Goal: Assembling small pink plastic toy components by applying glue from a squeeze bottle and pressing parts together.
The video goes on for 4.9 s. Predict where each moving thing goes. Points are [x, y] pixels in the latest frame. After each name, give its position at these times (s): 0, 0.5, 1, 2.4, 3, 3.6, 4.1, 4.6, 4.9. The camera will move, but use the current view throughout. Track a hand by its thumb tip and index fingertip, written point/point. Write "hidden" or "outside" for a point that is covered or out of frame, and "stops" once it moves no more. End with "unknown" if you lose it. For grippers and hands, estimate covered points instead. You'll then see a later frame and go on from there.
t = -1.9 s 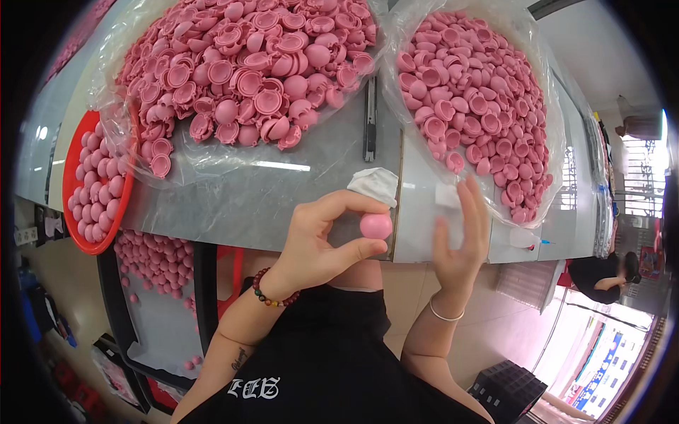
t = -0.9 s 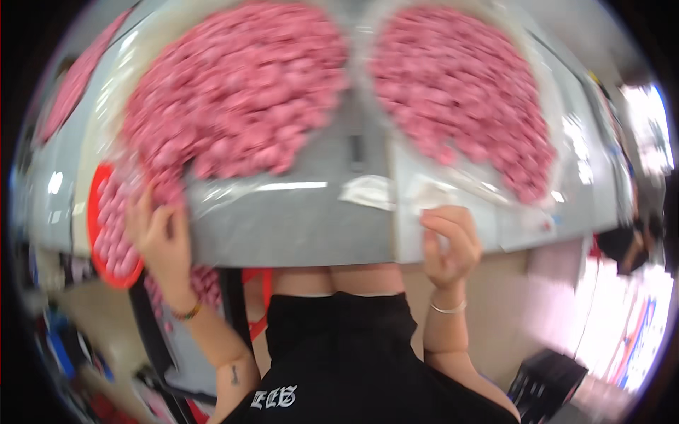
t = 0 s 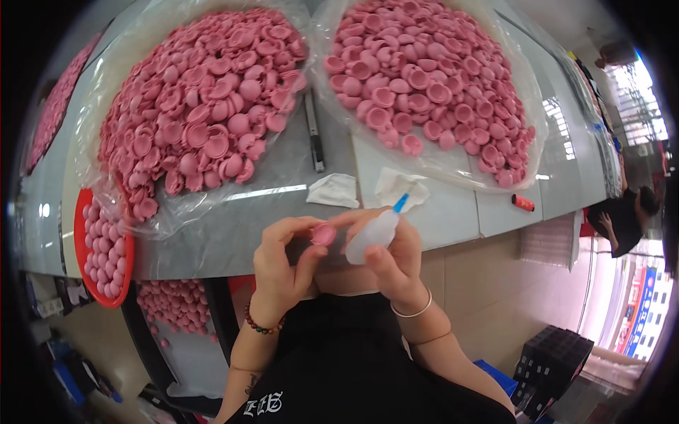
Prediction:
pink rimmed half shell: [323, 234] [312, 246] [314, 241] hidden [316, 238] [307, 235] [300, 235] [303, 236] [306, 238]
pink domed half shell: hidden hidden hidden hidden hidden hidden hidden [489, 155] [451, 192]
glue squeeze bottle with blue tip: [372, 235] [357, 250] [388, 213] [391, 236] [398, 230] [452, 227] [518, 201] stops
left hand: [326, 246]/[303, 220] [333, 276]/[315, 228] [327, 267]/[311, 223] unknown
right hand: [372, 242]/[360, 226] [356, 266]/[343, 239] [410, 222]/[379, 189] [391, 243]/[366, 212] [401, 230]/[372, 203] [468, 248]/[447, 195] [512, 203]/[527, 195] [480, 153]/[490, 139] [449, 195]/[458, 180]

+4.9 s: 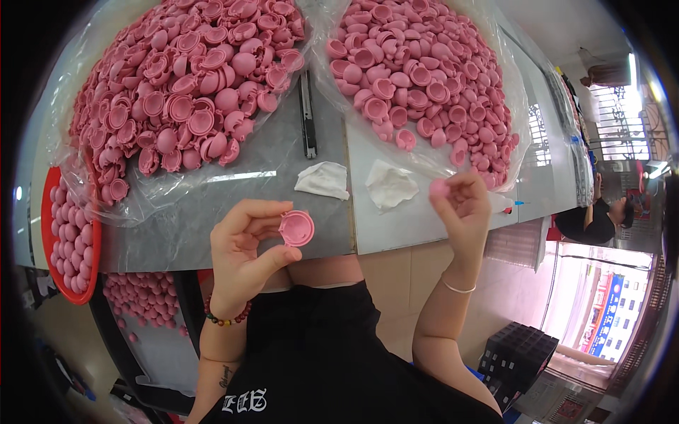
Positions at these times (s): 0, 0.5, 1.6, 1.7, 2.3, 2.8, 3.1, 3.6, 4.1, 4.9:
pink rimmed half shell: [297, 228] [300, 231] [314, 239] [313, 240] [326, 250] [324, 257] [323, 253] [323, 251] [300, 247] [92, 241]
pink domed half shell: [439, 189] [433, 214] [323, 236] [322, 238] [334, 250] [332, 257] [331, 253] [325, 251] [300, 247] [92, 241]
left hand: [300, 251]/[284, 204] [302, 254]/[288, 208] [319, 265]/[310, 224] [318, 265]/[311, 225] [321, 279]/[310, 234] [315, 266]/[287, 251] [313, 262]/[286, 250] [325, 273]/[321, 230] [319, 281]/[303, 233] [105, 233]/[85, 224]
right hand: [437, 191]/[447, 177] [436, 217]/[444, 194] [317, 247]/[323, 229] [314, 246]/[322, 233] [307, 262]/[317, 235] [306, 278]/[313, 242] [305, 270]/[313, 235] [317, 289]/[344, 215] [421, 190]/[424, 191] [520, 229]/[531, 223]

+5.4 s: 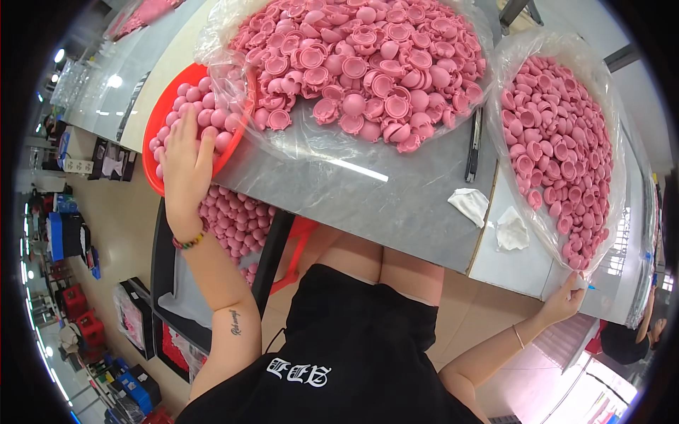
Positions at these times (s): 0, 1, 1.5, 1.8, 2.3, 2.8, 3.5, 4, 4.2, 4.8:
pink rimmed half shell: [278, 120] [429, 235] [422, 239] [427, 235] [430, 235] [430, 237] [426, 235] [425, 229] [424, 225] [427, 239]
glue squeeze bottle with blue tip: [573, 280] [467, 262] [502, 255] [508, 248] [494, 261] [494, 258] [499, 258] [499, 269] [513, 269] [566, 293]
left hand: [206, 131]/[193, 108] [431, 244]/[444, 204] [422, 258]/[428, 220] [425, 247]/[430, 207] [429, 248]/[434, 211] [429, 248]/[435, 213] [427, 248]/[426, 212] [421, 244]/[426, 206] [420, 240]/[427, 201] [425, 228]/[441, 213]
right hand: [577, 272]/[575, 274] [472, 275]/[451, 244] [508, 274]/[499, 235] [515, 257]/[508, 218] [507, 271]/[481, 235] [506, 269]/[481, 229] [517, 264]/[493, 232] [514, 276]/[486, 244] [532, 292]/[511, 245] [574, 298]/[580, 286]

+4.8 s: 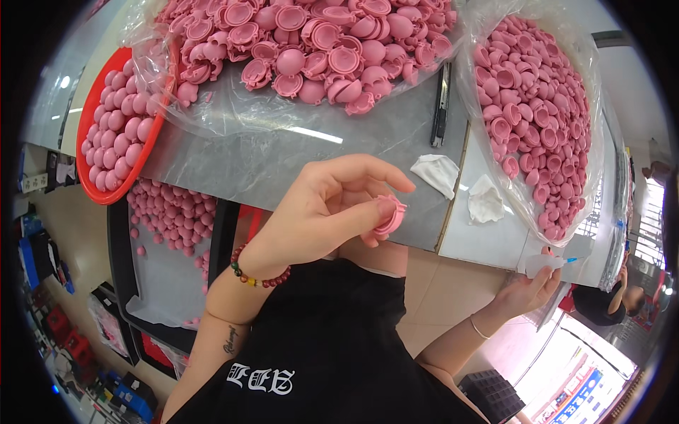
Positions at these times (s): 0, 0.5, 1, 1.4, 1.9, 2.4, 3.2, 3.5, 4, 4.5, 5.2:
pink rimmed half shell: [387, 214] [390, 201] [419, 231] [418, 245] [425, 253] [410, 233] [372, 187] [375, 194] [419, 214] [427, 228] [437, 227]
pink domed half shell: [510, 166] [510, 166] [510, 166] [510, 166] [510, 166] [510, 166] [498, 213] [493, 227] [521, 225] [437, 229] [444, 227]
glue squeeze bottle with blue tip: [544, 264] [547, 252] stops
left hand: [384, 207]/[403, 186] [405, 195]/[417, 187] [302, 143]/[432, 195] [321, 172]/[417, 202] [373, 223]/[417, 186] [393, 261]/[411, 197] [365, 207]/[371, 157] [368, 215]/[373, 160] [405, 236]/[418, 187] [414, 248]/[426, 205] [422, 249]/[435, 200]
right hand: [553, 269]/[558, 256] [544, 249]/[555, 250] [517, 275]/[525, 271] [404, 259]/[441, 238] [411, 261]/[452, 231] [469, 244]/[509, 209] [492, 225]/[494, 226] [492, 236]/[506, 224] [512, 228]/[529, 219] [424, 250]/[449, 212] [410, 227]/[443, 209]

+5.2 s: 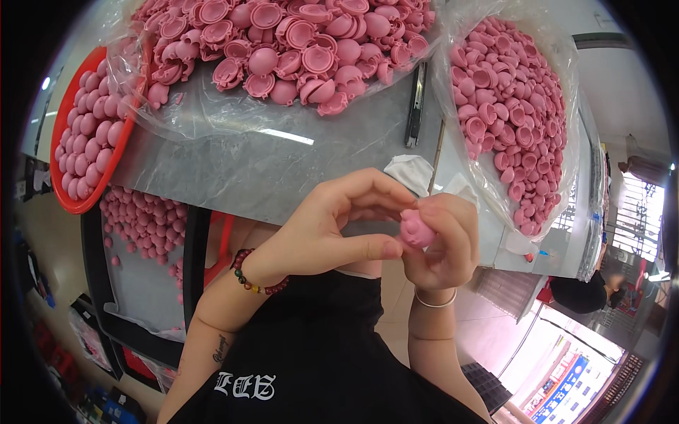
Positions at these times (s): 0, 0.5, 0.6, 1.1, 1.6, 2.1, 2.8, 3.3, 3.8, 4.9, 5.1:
pink rimmed half shell: [413, 229] [413, 241] [412, 239] [414, 232] [409, 244] [400, 248] [380, 239] [111, 122] [111, 122] hidden hidden
pink domed half shell: [420, 229] [421, 242] [419, 240] [422, 233] [415, 242] [406, 249] [383, 239] [111, 122] [111, 122] hidden hidden
pink half shell: [158, 95] [158, 95] [158, 95] [158, 95] [158, 95] [158, 95] [158, 95] [158, 95] [158, 95] [192, 99] [141, 107]
glue squeeze bottle with blue tip: [521, 245] [521, 245] [521, 245] [521, 245] [521, 245] [521, 245] [521, 245] [521, 245] [523, 248] [535, 263] [521, 255]
left hand: [399, 251]/[410, 201] [397, 248]/[412, 205] [396, 247]/[411, 205] [403, 245]/[411, 199] [397, 263]/[402, 207] [393, 275]/[407, 229] [378, 280]/[388, 221] [119, 126]/[103, 106] [127, 108]/[122, 90] [190, 106]/[171, 91] [140, 106]/[127, 91]
right hand: [385, 229]/[419, 210] [388, 254]/[414, 219] [389, 251]/[417, 219] [388, 250]/[414, 212] [424, 269]/[414, 232] [393, 267]/[430, 209] [466, 220]/[472, 211] [519, 264]/[529, 265] [521, 245]/[521, 248] [512, 259]/[510, 262] [497, 245]/[506, 244]

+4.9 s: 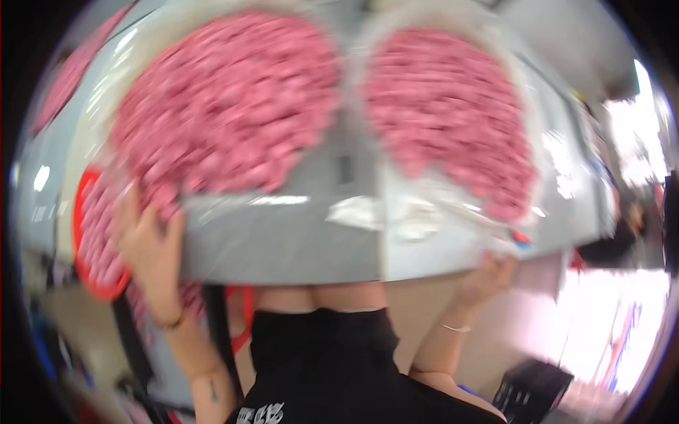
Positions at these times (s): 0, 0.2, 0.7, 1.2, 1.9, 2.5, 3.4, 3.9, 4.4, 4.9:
pink half shell: [167, 210] [132, 224] [264, 238] [292, 236] [292, 252] [367, 207] hidden hidden hidden hidden
pink rimmed half shell: hidden hidden hidden hidden hidden hidden [186, 203] [170, 193] [319, 281] [348, 258]
glue squeeze bottle with blue tip: [502, 250] [492, 250] [421, 248] [368, 216] [368, 224] [493, 257] [479, 274] [466, 270] [406, 293] [372, 254]
left hand: [167, 215]/[150, 206] [131, 223]/[118, 213] [242, 252]/[253, 220] [277, 243]/[286, 210] [287, 255]/[293, 230] [364, 215]/[372, 194] [382, 189]/[374, 126] [180, 194]/[168, 191] [315, 289]/[300, 277] [349, 273]/[349, 244]
right hand: [491, 251]/[491, 253] [464, 246]/[475, 240] [413, 258]/[413, 223] [370, 226]/[375, 187] [370, 234]/[378, 196] [481, 252]/[474, 228] [478, 264]/[474, 240] [473, 259]/[473, 235] [439, 281]/[438, 228] [403, 259]/[391, 220]

